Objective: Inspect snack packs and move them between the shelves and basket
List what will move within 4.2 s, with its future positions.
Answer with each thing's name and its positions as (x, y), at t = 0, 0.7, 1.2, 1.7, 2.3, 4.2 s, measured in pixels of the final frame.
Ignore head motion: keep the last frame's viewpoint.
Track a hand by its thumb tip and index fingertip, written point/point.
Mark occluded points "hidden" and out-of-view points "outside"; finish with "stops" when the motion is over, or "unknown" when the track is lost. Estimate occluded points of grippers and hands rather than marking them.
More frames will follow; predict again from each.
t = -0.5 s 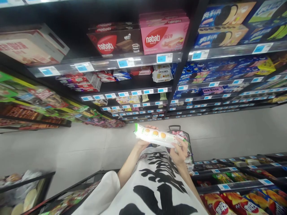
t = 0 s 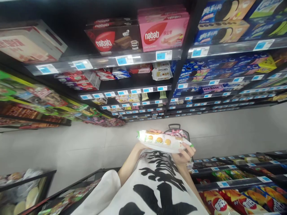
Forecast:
white snack pack with green ends: (163, 142) (162, 142) (161, 136) (150, 144) (133, 143) (145, 135)
left hand: (153, 150)/(155, 133) (155, 153)/(157, 135) (158, 145)/(156, 130) (143, 138)/(141, 139) (127, 137)/(127, 138) (129, 146)/(129, 141)
right hand: (176, 145)/(180, 153) (177, 143)/(182, 147) (176, 141)/(179, 139) (158, 149)/(158, 143) (141, 146)/(143, 141) (142, 140)/(145, 139)

